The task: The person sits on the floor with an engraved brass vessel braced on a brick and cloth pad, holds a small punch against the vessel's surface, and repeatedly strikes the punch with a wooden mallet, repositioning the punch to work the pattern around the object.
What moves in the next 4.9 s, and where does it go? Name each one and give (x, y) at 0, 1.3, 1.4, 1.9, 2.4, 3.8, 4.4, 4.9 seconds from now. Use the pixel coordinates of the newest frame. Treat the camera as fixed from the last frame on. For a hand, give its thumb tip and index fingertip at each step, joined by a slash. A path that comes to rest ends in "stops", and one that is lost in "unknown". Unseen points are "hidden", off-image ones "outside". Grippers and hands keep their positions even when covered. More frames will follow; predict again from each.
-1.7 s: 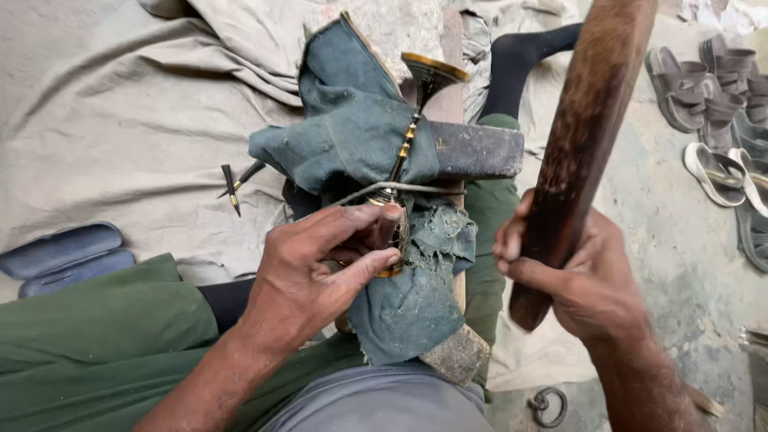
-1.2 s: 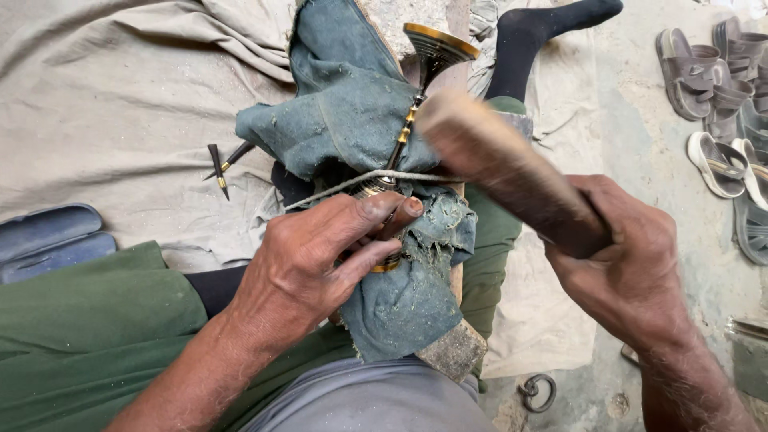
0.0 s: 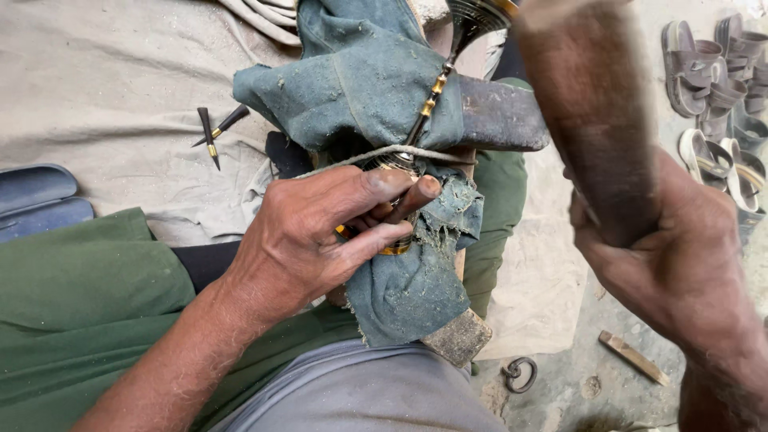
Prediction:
wooden mallet stick: (590, 114) (461, 146) (499, 89) (459, 115) (526, 83) (422, 126) (465, 145) (432, 234)
small rusty metal punch: (412, 202) (393, 194) (393, 190) (388, 188) (385, 185) (364, 178) (268, 143) (357, 170)
engraved black and brass goblet: (401, 166) (401, 166) (401, 166) (401, 166) (401, 166) (401, 166) (401, 166) (393, 181)
left hand: (404, 237)/(407, 183) (388, 228)/(385, 167) (386, 227)/(391, 172) (385, 226)/(383, 162) (381, 227)/(380, 161) (366, 215)/(353, 179) (305, 169)/(289, 148) (408, 207)/(354, 140)
right hand: (590, 214)/(592, 188) (561, 186)/(559, 151) (567, 184)/(568, 152) (557, 175)/(554, 144) (557, 165)/(542, 130) (541, 146)/(536, 123) (473, 244)/(482, 222) (433, 261)/(451, 248)

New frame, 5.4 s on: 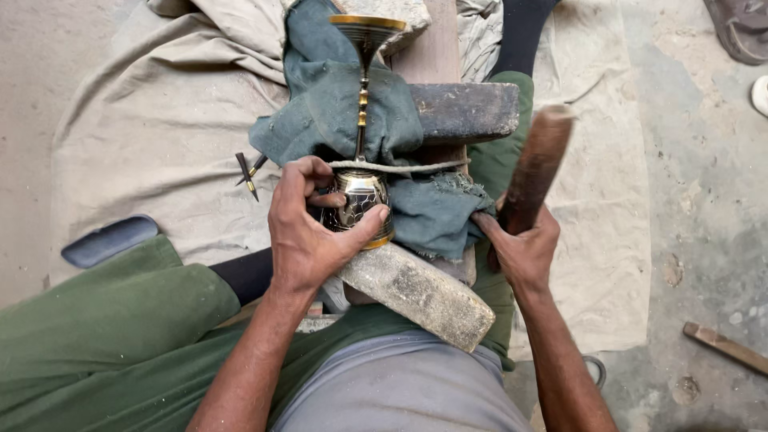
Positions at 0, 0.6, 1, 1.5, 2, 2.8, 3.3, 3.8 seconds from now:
wooden mallet stick: (534, 178) (522, 300) (506, 310) (520, 271) (515, 269) (559, 100) (531, 109) (544, 113)
small rusty metal punch: (324, 199) (318, 190) (334, 167) (284, 207) (340, 173) (415, 123) (419, 123) (404, 143)
engraved black and brass goblet: (360, 190) (364, 187) (376, 170) (391, 170) stops
left hand: (377, 211)/(326, 170) (364, 222)/(333, 178) (401, 201)/(348, 161) (312, 215)/(305, 193) (360, 196)/(353, 169) (408, 161)/(411, 99) (411, 167)/(413, 112) (397, 185)/(395, 130)
right hand: (478, 217)/(499, 211) (473, 340)/(486, 297) (470, 348)/(481, 309) (499, 277)/(503, 257) (491, 278)/(494, 258) (542, 198)/(551, 172) (559, 175)/(548, 148) (557, 189)/(545, 164)

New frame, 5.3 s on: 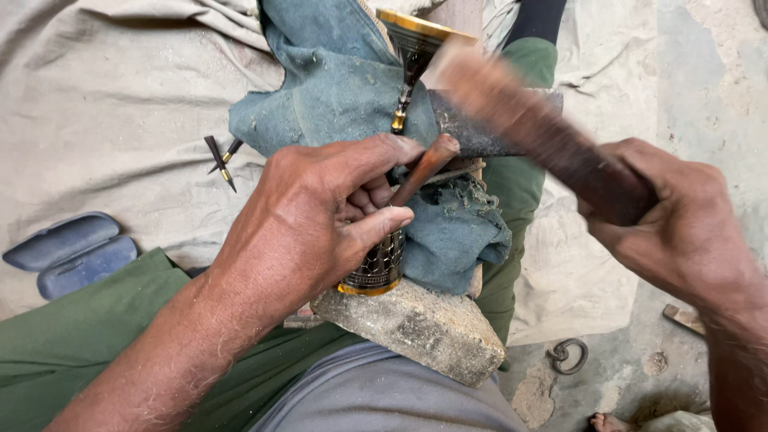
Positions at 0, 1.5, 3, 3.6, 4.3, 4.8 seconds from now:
wooden mallet stick: (542, 132) (625, 79) (591, 152) (412, 156) (594, 84) (586, 94)
small rusty metal punch: (422, 172) (411, 174) (408, 170) (356, 261) (414, 156) (428, 164)
engraved black and brass goblet: (379, 246) (379, 246) (379, 246) (377, 216) (384, 243) (384, 243)
left hand: (406, 226)/(422, 151) (399, 222)/(419, 152) (391, 218)/(408, 150) (345, 277)/(353, 243) (407, 206)/(401, 155) (415, 214)/(426, 147)
right hand: (594, 216)/(597, 198) (601, 216)/(603, 195) (636, 217)/(642, 190) (451, 274)/(418, 207) (580, 207)/(588, 182) (584, 199)/(582, 169)

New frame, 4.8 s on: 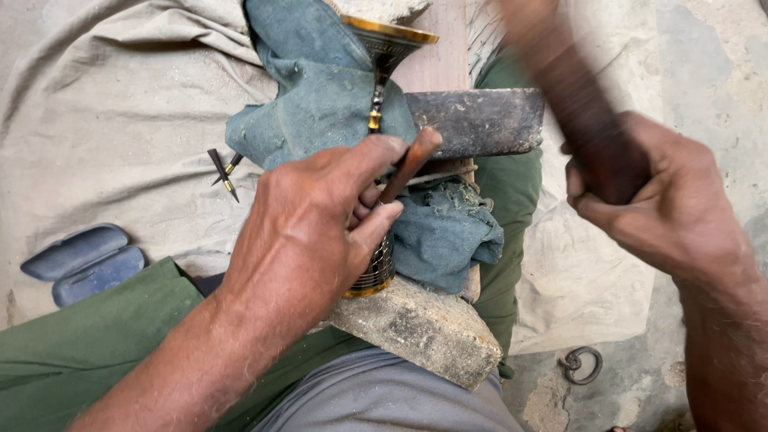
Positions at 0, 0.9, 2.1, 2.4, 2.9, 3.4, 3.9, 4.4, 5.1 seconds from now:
wooden mallet stick: (574, 94) (558, 113) (529, 135) (628, 65) (538, 126) (603, 48) (644, 39) (731, 17) (543, 242)
small rusty metal punch: (408, 166) (404, 166) (396, 171) (391, 165) (391, 170) (384, 165) (391, 160) (379, 156) (365, 259)
left hand: (398, 215)/(404, 148) (393, 211)/(394, 146) (387, 220)/(393, 151) (387, 219)/(393, 149) (383, 217)/(388, 148) (379, 218)/(383, 152) (377, 217)/(381, 149) (373, 212)/(373, 141) (366, 286)/(361, 250)
right hand: (577, 198)/(574, 169) (577, 204)/(582, 183) (588, 198)/(591, 168) (588, 183)/(597, 156) (604, 185)/(608, 163) (609, 172)/(614, 147) (616, 177)/(627, 154) (605, 156)/(619, 99) (509, 278)/(525, 254)

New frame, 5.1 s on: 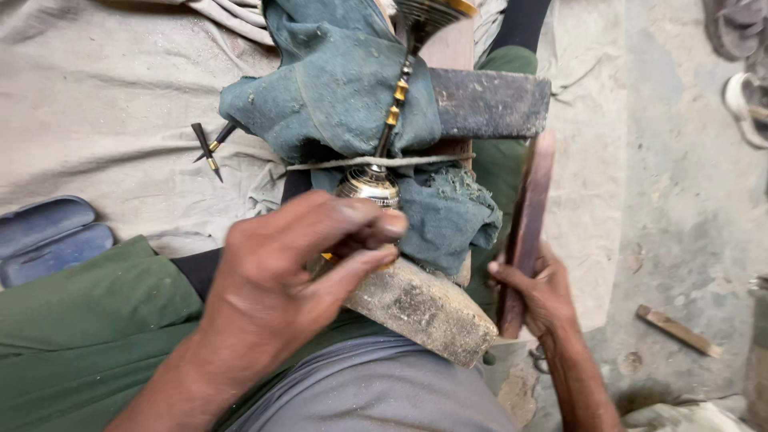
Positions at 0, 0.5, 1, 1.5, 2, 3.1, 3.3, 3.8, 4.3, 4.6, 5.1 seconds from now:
wooden mallet stick: (527, 234) (642, 197) (519, 194) (581, 190) (517, 183) (577, 174) (563, 161) (490, 208) (512, 153) (476, 200) (482, 187)
small rusty metal punch: (382, 230) (430, 224) (431, 218) (429, 215) (423, 212) (418, 218) (415, 214) (407, 223) (402, 217) (395, 226) (396, 219)
left hand: (380, 258)/(380, 220) (421, 245)/(437, 201) (418, 242)/(438, 202) (417, 239)/(437, 196) (414, 243)/(431, 200) (410, 245)/(428, 201) (408, 244)/(419, 198) (400, 243)/(406, 196) (396, 249)/(408, 200) (392, 247)/(396, 199) (392, 248)/(399, 206)
right hand: (495, 267)/(509, 246) (527, 283)/(563, 221) (537, 274)/(560, 193) (541, 274)/(562, 193) (539, 273)/(570, 194) (541, 260)/(569, 170) (545, 261)/(568, 178) (539, 267)/(552, 194) (537, 265)/(563, 171) (531, 264)/(540, 178) (531, 259)/(548, 172)

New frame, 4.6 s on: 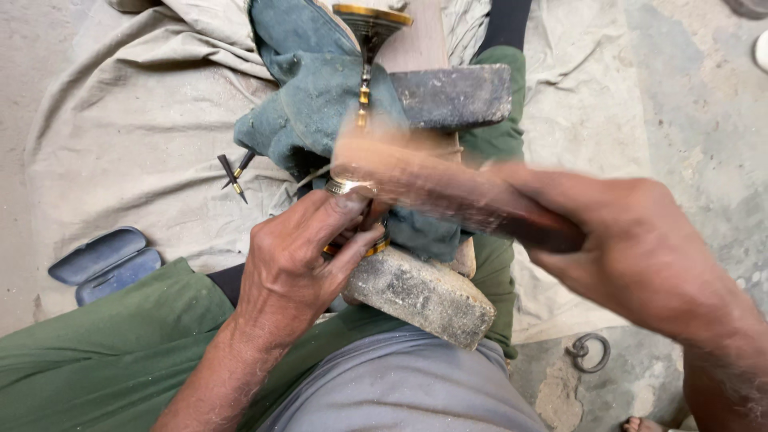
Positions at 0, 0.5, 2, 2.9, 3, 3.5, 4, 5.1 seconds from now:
wooden mallet stick: (456, 186) (452, 171) (474, 164) (498, 106) (478, 175) (476, 127) (482, 131) (514, 205)
small rusty metal punch: (374, 214) (374, 208) (359, 208) (348, 199) (346, 208) (345, 195) (325, 203) (377, 212)
left hand: (376, 234)/(370, 189) (375, 234)/(374, 195) (361, 234)/(354, 185) (355, 233)/(345, 187) (355, 231)/(340, 185) (353, 231)/(345, 183) (346, 224)/(330, 182) (372, 240)/(371, 196)
right hand: (516, 241)/(511, 157) (507, 233)/(507, 148) (531, 217)/(521, 142) (522, 198)/(513, 133) (526, 203)/(505, 137) (528, 194)/(515, 114) (533, 187)/(518, 113) (560, 272)/(563, 175)

